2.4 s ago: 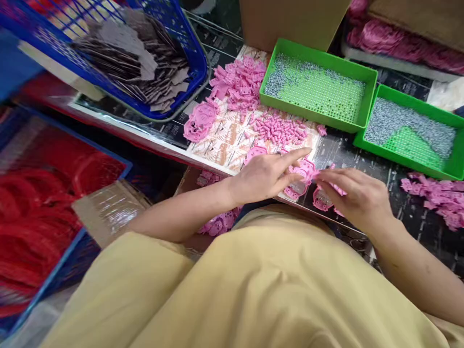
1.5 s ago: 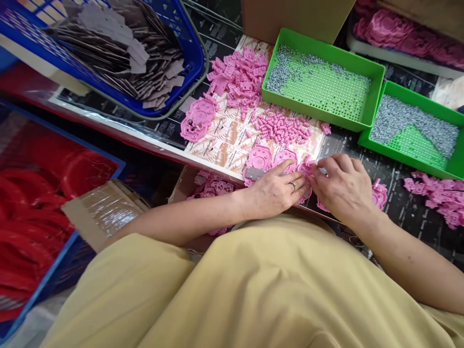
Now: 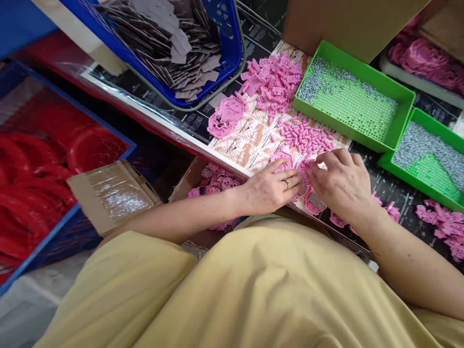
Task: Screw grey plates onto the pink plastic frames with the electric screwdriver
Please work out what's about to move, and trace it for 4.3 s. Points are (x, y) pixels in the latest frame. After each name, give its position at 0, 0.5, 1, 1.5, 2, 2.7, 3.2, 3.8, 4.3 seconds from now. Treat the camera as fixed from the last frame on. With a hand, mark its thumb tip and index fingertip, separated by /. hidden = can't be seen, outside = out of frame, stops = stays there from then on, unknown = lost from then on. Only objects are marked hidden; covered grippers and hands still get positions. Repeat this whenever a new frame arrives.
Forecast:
small pink plastic piece: hidden hidden hidden (294, 124) (292, 151) (286, 163) (281, 164) (279, 165) hidden
left hand: (299, 196)/(302, 187) (268, 143)/(268, 141) (273, 131)/(272, 133) (285, 123)/(289, 122) (293, 151)/(293, 137) (275, 195)/(277, 174) (274, 192)/(277, 174) (276, 192)/(277, 174) (288, 205)/(301, 178)
right hand: (309, 169)/(314, 170) (313, 159)/(313, 158) (273, 94)/(287, 100) (299, 121)/(297, 129) (290, 158)/(297, 150) (291, 159)/(291, 154) (285, 157)/(286, 156) (284, 160)/(287, 165) (364, 226)/(380, 215)

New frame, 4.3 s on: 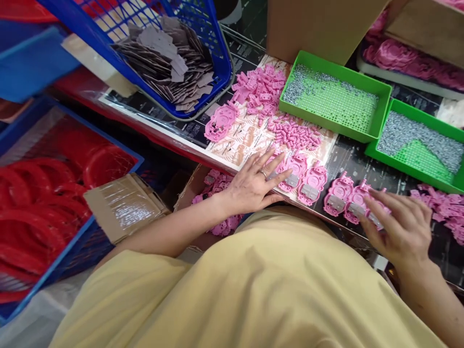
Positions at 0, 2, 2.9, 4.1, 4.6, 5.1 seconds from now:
grey electric screwdriver: hidden outside (423, 65) hidden hidden (389, 96)
light green perforated screw tray: (335, 96) (332, 99) (323, 106) stops
left hand: (282, 198)/(292, 171) (324, 131)/(325, 127) (284, 153)/(288, 146) (314, 145)/(310, 145) (312, 151)/(307, 151) (284, 134)/(286, 132)
right hand: (357, 212)/(364, 196) outside (438, 31)/(422, 14) unknown

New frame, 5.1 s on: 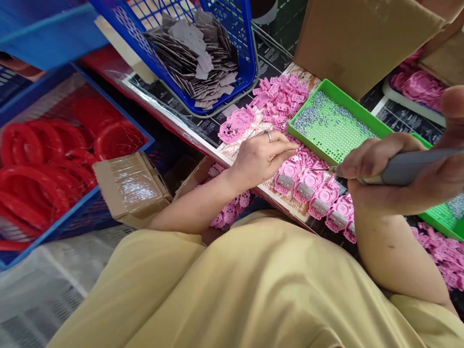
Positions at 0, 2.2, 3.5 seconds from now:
grey electric screwdriver: (410, 168) (361, 158) (452, 139)
left hand: (297, 154)/(298, 150) (298, 174)/(294, 168) (307, 194)/(313, 176)

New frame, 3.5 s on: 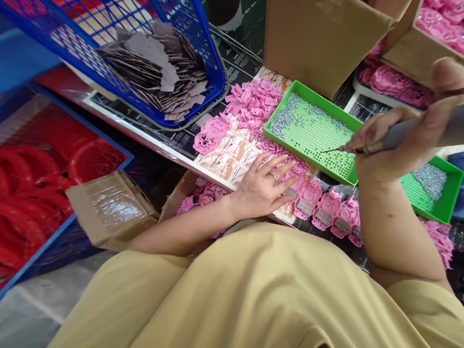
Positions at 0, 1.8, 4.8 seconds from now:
grey electric screwdriver: (410, 133) (399, 132) hidden
left hand: (291, 197)/(295, 179) (301, 194)/(301, 175) (315, 210)/(322, 191)
right hand: (449, 104)/(435, 71) (412, 108)/(425, 68) unknown

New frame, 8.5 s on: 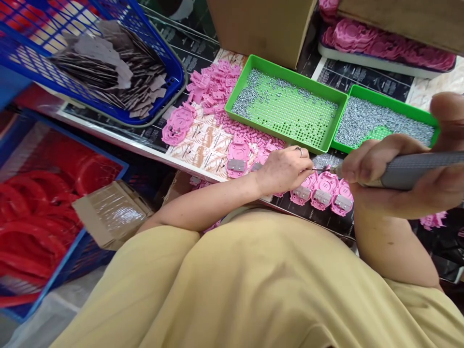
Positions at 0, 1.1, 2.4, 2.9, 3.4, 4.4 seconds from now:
grey electric screwdriver: (410, 171) (423, 190) (423, 130) (408, 88) (419, 95) (445, 109)
left hand: (313, 172)/(306, 171) (312, 179)/(310, 178) (303, 200)/(305, 181) (299, 197)/(305, 175) (319, 207)/(332, 186) (319, 210)/(329, 186)
right hand: (459, 168)/(439, 106) (461, 194)/outside (424, 115)/(440, 52) (363, 89)/(363, 82) unknown

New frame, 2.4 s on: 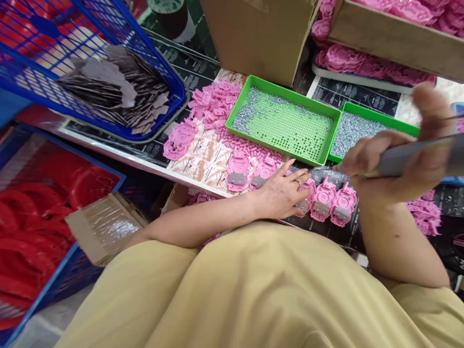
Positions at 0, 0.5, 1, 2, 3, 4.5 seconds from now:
grey electric screwdriver: (410, 159) (394, 117) (405, 123) (428, 138) (429, 168) (457, 217)
left hand: (303, 211)/(304, 191) (299, 208)/(304, 186) (319, 218)/(330, 196) (319, 220)/(327, 196) (319, 219)/(329, 195) (330, 192)/(323, 191)
right hand: (409, 146)/(418, 95) (355, 116)/(354, 107) unknown

